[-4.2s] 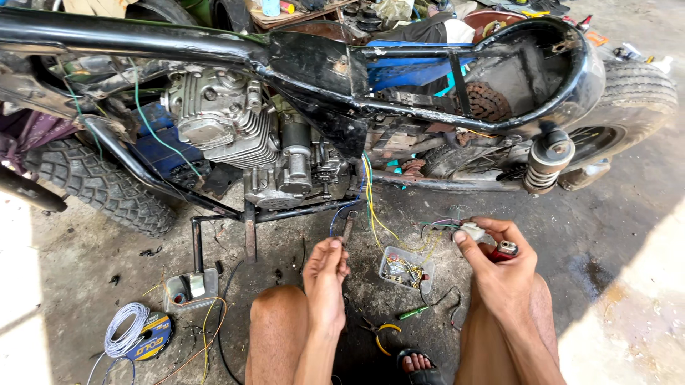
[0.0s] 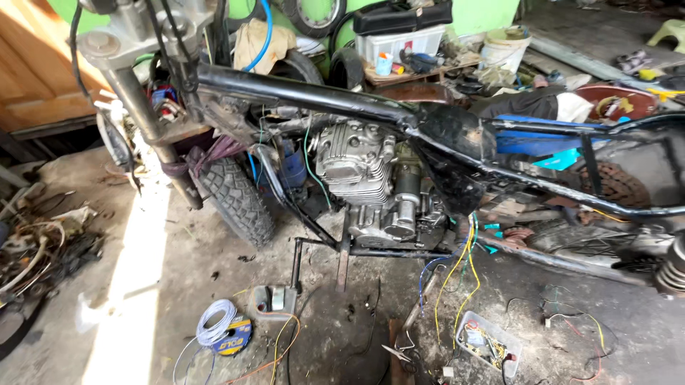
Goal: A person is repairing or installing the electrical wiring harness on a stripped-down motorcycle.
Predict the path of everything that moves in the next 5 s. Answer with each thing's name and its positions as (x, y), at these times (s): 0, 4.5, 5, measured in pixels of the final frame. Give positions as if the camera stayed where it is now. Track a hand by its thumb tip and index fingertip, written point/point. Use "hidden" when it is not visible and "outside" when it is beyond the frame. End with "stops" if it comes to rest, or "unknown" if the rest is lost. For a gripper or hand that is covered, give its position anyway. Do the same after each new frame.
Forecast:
short yellow wire with white connector: (607, 215) (605, 211) (560, 227)

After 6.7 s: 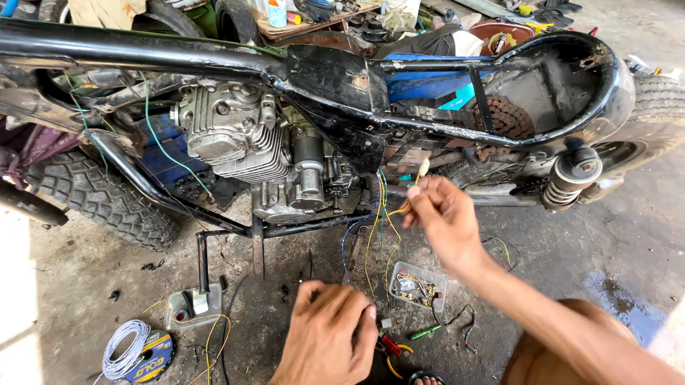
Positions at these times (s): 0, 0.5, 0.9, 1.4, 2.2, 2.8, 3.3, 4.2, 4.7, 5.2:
short yellow wire with white connector: (409, 198) (359, 282) (377, 297) (381, 295) (280, 317) (294, 306) (279, 296) (280, 320) stops
black-handled scissors: hidden hidden hidden hidden (338, 323) (324, 334) (298, 361) (308, 348) (306, 349) (305, 353)
left hand: (370, 310)/(362, 321) (351, 294)/(354, 271) (355, 309)/(360, 302) (339, 330)/(370, 313) (268, 330)/(277, 318) (287, 315)/(294, 296) (274, 303)/(280, 297) (294, 319)/(299, 314) (291, 317)/(294, 321) (294, 318)/(297, 326)
right hand: (412, 196)/(408, 197) (363, 288)/(358, 282) (393, 296)/(391, 297) (390, 291)/(393, 289) (349, 338)/(349, 324) (340, 337)/(339, 323) (314, 383)/(300, 335) (321, 358)/(306, 332) (319, 361)/(303, 338) (323, 364)/(305, 348)

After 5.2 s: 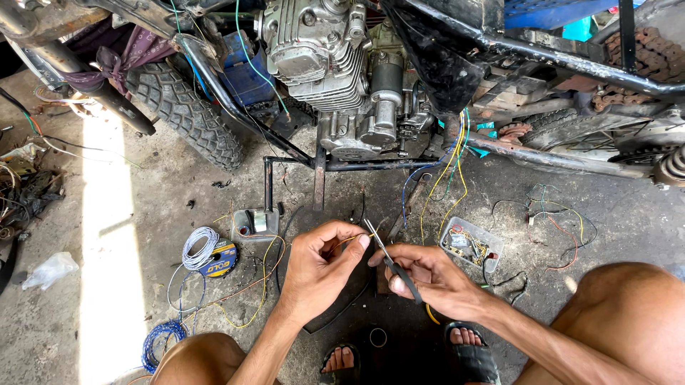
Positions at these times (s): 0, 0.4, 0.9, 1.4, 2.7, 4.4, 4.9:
short yellow wire with white connector: (348, 240) (346, 244) (347, 245) (330, 222) (356, 249) hidden hidden
black-handled scissors: (392, 263) (391, 267) (394, 264) (385, 261) (393, 263) (397, 280) (397, 280)
connector plug with multicolored wires: (544, 212) (544, 212) (544, 212) (544, 212) (544, 212) (611, 202) outside
left hand: (366, 239)/(368, 247) (363, 242)/(365, 249) (367, 244)/(370, 250) (331, 213)/(339, 206) (355, 249)/(368, 244) unknown
right hand: (391, 284)/(371, 268) (387, 292)/(374, 276) (394, 284)/(373, 276) (391, 284)/(394, 260) (390, 289)/(394, 286) (610, 198)/(617, 206) outside

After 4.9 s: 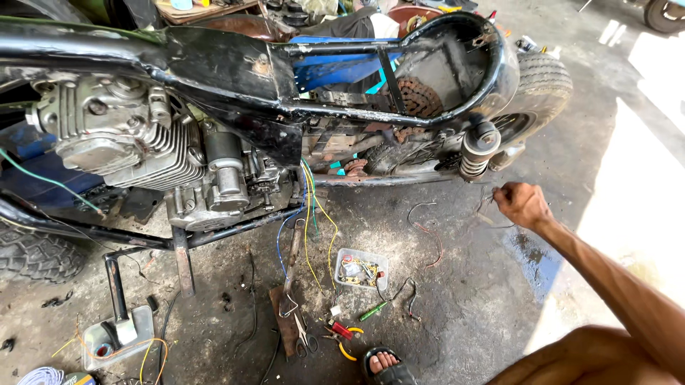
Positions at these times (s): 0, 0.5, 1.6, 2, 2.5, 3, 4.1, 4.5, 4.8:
short yellow wire with white connector: hidden hidden outside outside (372, 274) (272, 275) (230, 289) (222, 301) (190, 322)
connector plug with multicolored wires: (492, 202) (431, 253) (341, 283) (379, 282) (417, 246) (387, 263) (278, 310) (232, 312) (206, 344)
right hand: (495, 201)/(496, 207) (452, 222)/(447, 234) (386, 232)/(377, 239) (413, 235)/(403, 242) (437, 223)/(427, 231) (399, 239)/(390, 249) (307, 274)/(284, 250) (275, 267)/(258, 265) (266, 301)/(252, 309)

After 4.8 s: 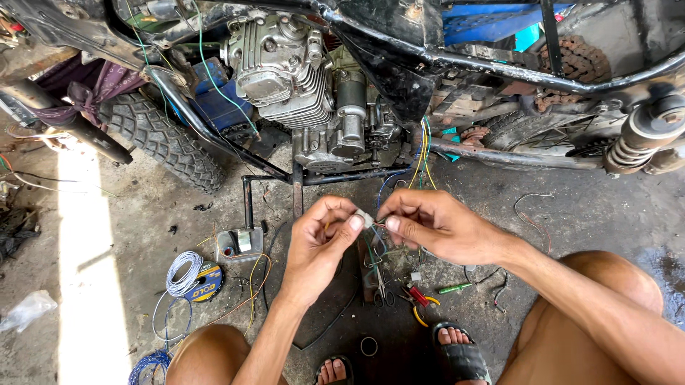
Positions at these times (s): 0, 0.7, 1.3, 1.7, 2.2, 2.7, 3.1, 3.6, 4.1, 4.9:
short yellow wire with white connector: (325, 227) (326, 233) (319, 232) (321, 232) (318, 238) (270, 230) hidden hidden hidden hidden
black-handled scissors: (382, 290) (382, 290) (382, 290) (382, 290) (382, 290) (382, 290) (382, 290) (382, 290) (375, 292) (326, 291)
connector plug with multicolored wires: (371, 224) (375, 225) (375, 222) (368, 226) (365, 224) (325, 216) (319, 258) (333, 273) (321, 250) (306, 248)
left hand: (360, 217)/(359, 212) (359, 219)/(362, 211) (356, 216)/(358, 208) (355, 218)/(357, 212) (350, 217)/(349, 212) (298, 215)/(304, 205) (289, 259)/(308, 248) (317, 275)/(321, 271) (299, 248)/(316, 244) (283, 248)/(300, 245)
right hand: (390, 225)/(377, 229) (381, 244)/(380, 228) (397, 224)/(379, 227) (380, 230)/(372, 223) (377, 228)/(377, 229) (408, 226)/(411, 223) (426, 333)/(435, 326) (375, 296)/(384, 282) (372, 303)/(375, 294) (352, 285)/(334, 283)

